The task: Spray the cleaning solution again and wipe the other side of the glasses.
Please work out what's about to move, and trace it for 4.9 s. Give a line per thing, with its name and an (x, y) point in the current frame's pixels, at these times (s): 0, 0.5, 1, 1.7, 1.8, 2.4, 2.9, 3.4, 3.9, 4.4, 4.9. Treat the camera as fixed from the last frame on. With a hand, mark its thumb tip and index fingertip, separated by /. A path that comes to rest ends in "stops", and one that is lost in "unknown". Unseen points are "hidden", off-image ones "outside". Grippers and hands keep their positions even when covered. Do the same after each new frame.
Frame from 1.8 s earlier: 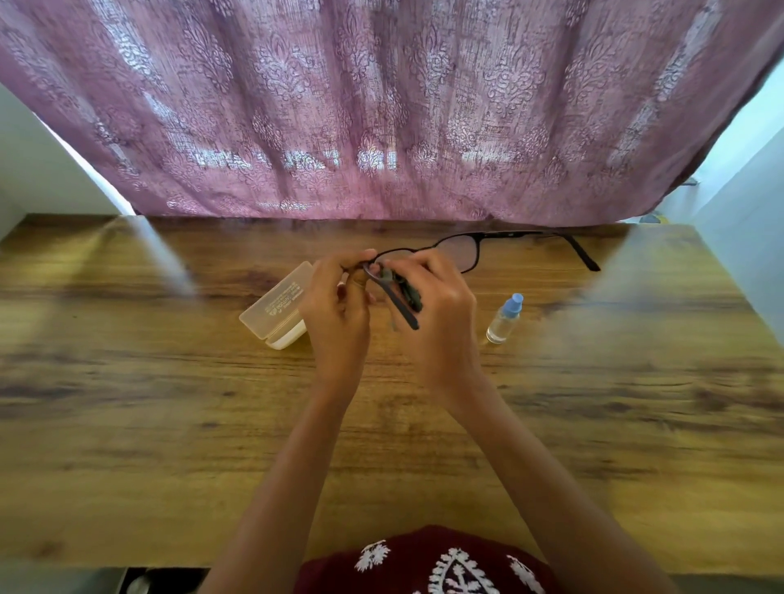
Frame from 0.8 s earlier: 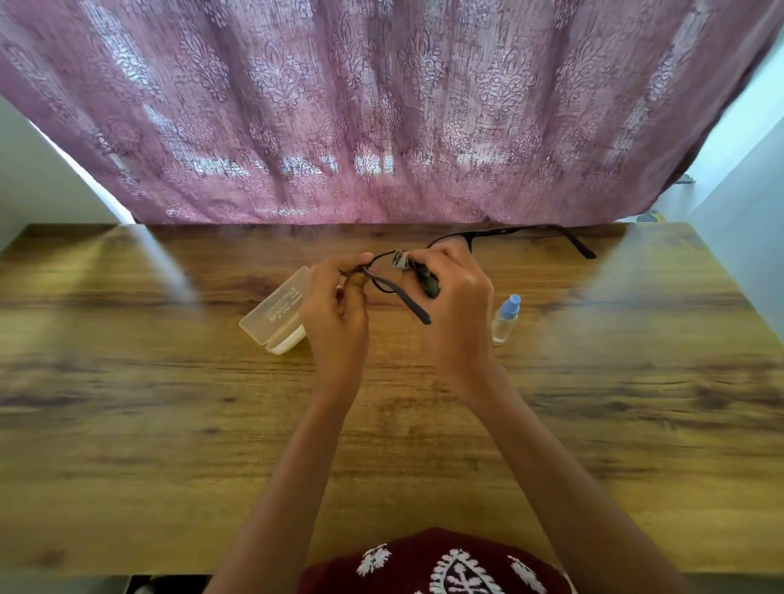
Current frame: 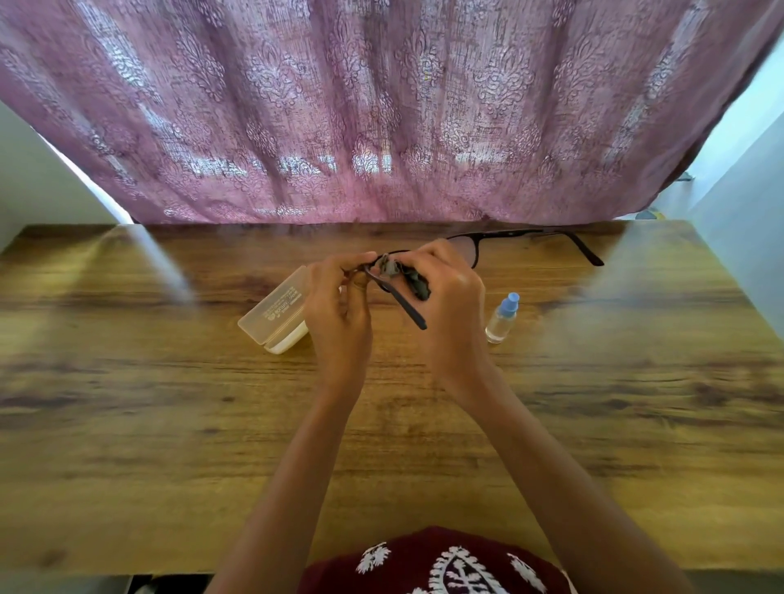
black-framed glasses: (424, 250) (423, 251) (424, 252) (414, 251) (418, 253) (422, 251) (425, 250) (414, 253) (404, 264) (404, 275) (406, 283)
gray-green cleaning cloth: (412, 279) (407, 281) (412, 280) (411, 291) (404, 294) (407, 282) (422, 269) (457, 280) (451, 283) (447, 286) (443, 287)
left hand: (358, 269)/(371, 257) (356, 272)/(369, 259) (359, 269)/(373, 255) (350, 267)/(361, 255) (353, 268)/(366, 254) (356, 270)/(368, 256) (366, 266)/(374, 254) (349, 271)/(360, 254) (334, 241)/(374, 270) (402, 281)/(406, 291) (409, 283)/(411, 304)
right hand: (391, 272)/(396, 257) (388, 275)/(392, 263) (394, 273)/(398, 263) (396, 285)/(400, 273) (382, 290)/(389, 281) (390, 278)/(395, 265) (409, 266)/(412, 260) (452, 257)/(455, 244) (442, 262)/(447, 260) (437, 270)/(438, 261) (443, 279)/(436, 262)

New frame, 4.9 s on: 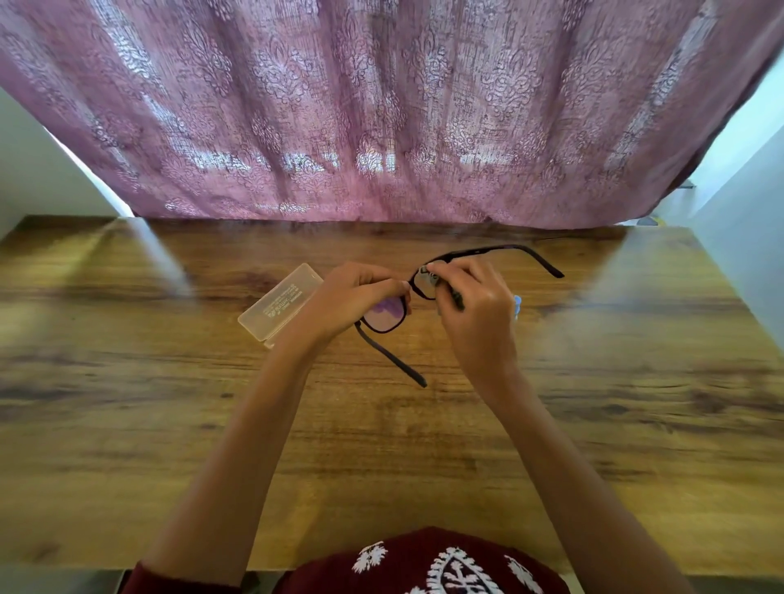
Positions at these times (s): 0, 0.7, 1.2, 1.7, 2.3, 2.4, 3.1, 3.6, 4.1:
black-framed glasses: (409, 283) (406, 284) (399, 287) (402, 293) (399, 294) (397, 292) (398, 300) (389, 301) (382, 305)
gray-green cleaning cloth: (446, 288) (438, 300) (424, 301) (423, 298) (436, 287) (432, 302) (428, 291) (423, 294) (412, 321)
left hand: (412, 283)/(413, 303) (409, 280)/(410, 298) (397, 285)/(404, 305) (401, 291)/(404, 311) (398, 289)/(403, 313) (395, 289)/(402, 312) (395, 299)/(399, 320) (386, 299)/(392, 320) (381, 301)/(388, 322)
right hand: (446, 279)/(440, 263) (427, 294)/(426, 277) (423, 299)/(420, 290) (423, 296)/(420, 285) (439, 291)/(438, 282) (431, 301)/(430, 294) (430, 295)/(429, 283) (426, 301)/(423, 286) (414, 314)/(400, 304)

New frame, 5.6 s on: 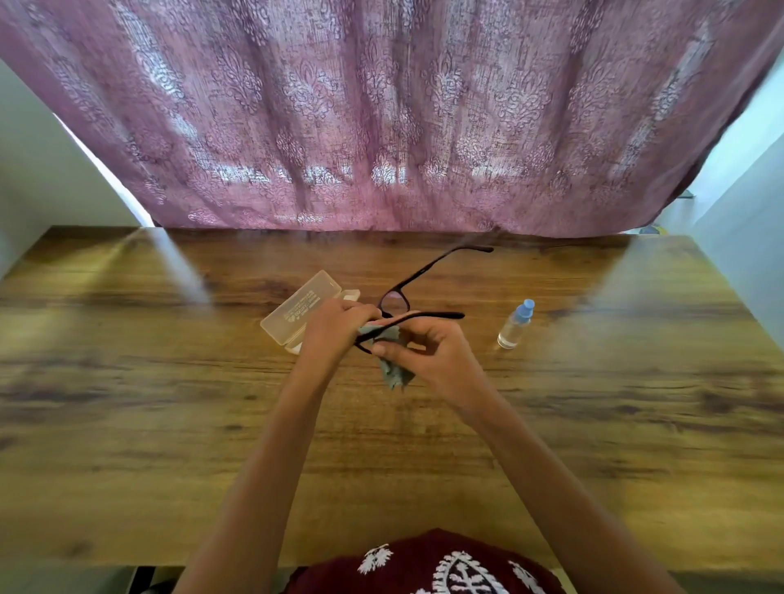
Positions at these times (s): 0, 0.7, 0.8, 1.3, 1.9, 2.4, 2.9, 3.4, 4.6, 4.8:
black-framed glasses: (382, 316) (355, 318) (345, 323) (331, 313) (335, 304) (327, 307) (315, 291) (331, 295) (362, 262) (352, 257)
gray-green cleaning cloth: (392, 355) (392, 325) (391, 328) (360, 321) (368, 288) (417, 288) (427, 290) (356, 332) (405, 287) (390, 295)
left hand: (381, 309)/(375, 331) (357, 311)/(364, 308) (350, 304)/(355, 303) (341, 299)/(347, 297) (346, 287)/(352, 285) (328, 287)/(334, 287) (304, 269)/(311, 275) (327, 254)/(336, 259) (332, 290)/(357, 304) (334, 277)/(354, 292)
right hand: (377, 348)/(373, 331) (390, 295)/(383, 297) (387, 301)/(381, 307) (356, 298)/(352, 280) (383, 291)/(371, 276) (419, 275)/(411, 268) (424, 274)/(425, 264) (347, 305)/(349, 289) (394, 253)/(386, 251) (378, 261)/(374, 260)

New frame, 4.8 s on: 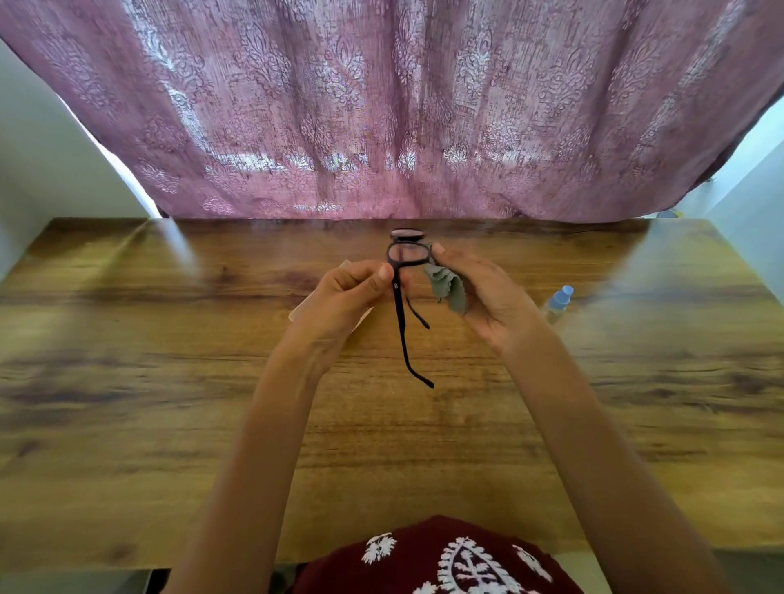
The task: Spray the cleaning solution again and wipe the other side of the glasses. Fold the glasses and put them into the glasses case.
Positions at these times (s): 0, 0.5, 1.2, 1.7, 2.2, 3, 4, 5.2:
black-framed glasses: (405, 245) (394, 249) (361, 236) (344, 219) (385, 190) (417, 280) (405, 309) (387, 318)
gray-green cleaning cloth: (445, 284) (430, 300) (411, 352) (418, 370) (482, 326) (491, 317) stops
left hand: (399, 266)/(416, 281) (407, 253)/(422, 259) (356, 220)/(373, 230) (327, 207)/(346, 220) (350, 232)/(367, 248) (363, 274)/(369, 275) (356, 282)/(351, 273) (331, 311)/(339, 317)
right hand: (428, 249)/(418, 248) (415, 268)/(408, 262) (378, 331)/(375, 329) (391, 357)/(390, 351) (480, 311)/(475, 303) (480, 240)/(462, 259) (442, 297)/(435, 290) (425, 300)/(420, 296)

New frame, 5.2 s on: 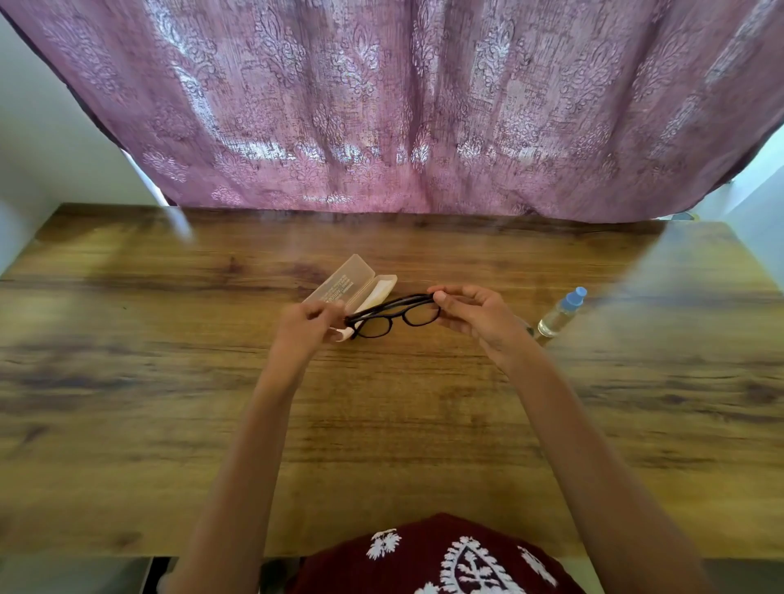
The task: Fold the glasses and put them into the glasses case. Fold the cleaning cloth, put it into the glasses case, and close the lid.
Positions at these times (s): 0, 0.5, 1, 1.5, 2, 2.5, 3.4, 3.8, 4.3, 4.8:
black-framed glasses: (397, 315) (399, 298) (408, 305) (400, 313) (396, 318) (395, 324) (401, 315) stops
gray-green cleaning cloth: (508, 319) (508, 319) (508, 319) (508, 319) (508, 319) (508, 319) (488, 302) (470, 295) (462, 291) (431, 286)
translucent white glasses case: (350, 294) (346, 298) (399, 312) (403, 314) (403, 318) (405, 319) (404, 310) stops
left hand: (340, 305)/(347, 312) (301, 308)/(301, 306) (345, 291)/(348, 287) (357, 292)/(356, 282) (382, 344)/(367, 299) (383, 350)/(363, 294) (387, 336)/(366, 294) (413, 288)/(396, 249) (460, 300)/(457, 298) (431, 272)/(439, 256)
right hand: (435, 298)/(430, 293) (447, 278)/(443, 280) (452, 292)/(452, 298) (438, 304)/(445, 313) (446, 316)/(446, 320) (441, 323)/(445, 323) (491, 304)/(487, 302) (486, 275)/(485, 283) (465, 263)/(465, 248) (476, 270)/(431, 301)

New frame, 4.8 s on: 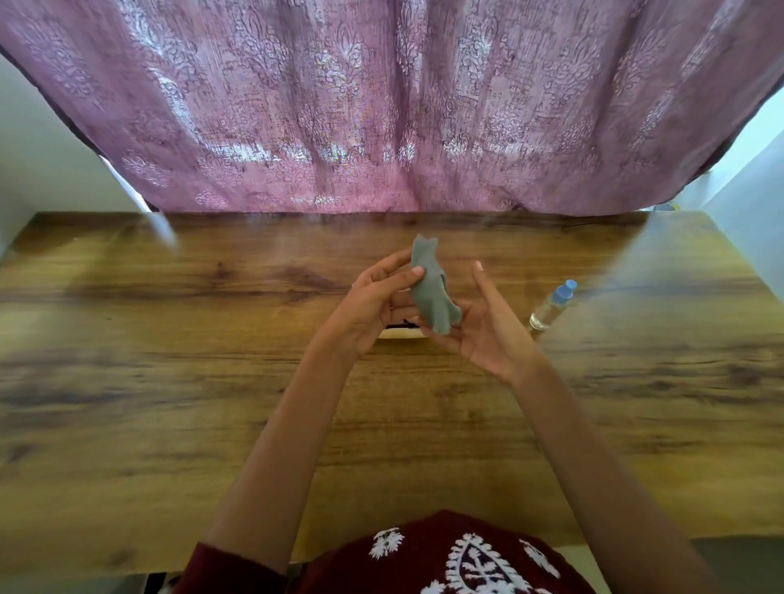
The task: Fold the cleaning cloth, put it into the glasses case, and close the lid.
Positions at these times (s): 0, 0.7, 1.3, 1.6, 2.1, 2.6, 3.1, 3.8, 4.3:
gray-green cleaning cloth: (431, 287) (423, 292) (420, 269) (414, 279) (407, 280) (405, 281) (410, 276) (403, 299) (400, 313)
left hand: (424, 271)/(431, 254) (408, 292)/(410, 271) (388, 264)/(406, 245) (389, 261)/(410, 250) (378, 261)/(407, 258) (387, 283)/(391, 244) (375, 271)/(390, 260) (385, 310)/(387, 288) (387, 322)/(377, 301)
right hand: (468, 267)/(424, 299) (436, 297)/(437, 278) (439, 275)/(435, 273) (438, 265)/(431, 262) (439, 259)/(424, 252) (423, 291)/(419, 255) (429, 277)/(426, 276) (418, 307)/(415, 297) (415, 324)/(413, 311)

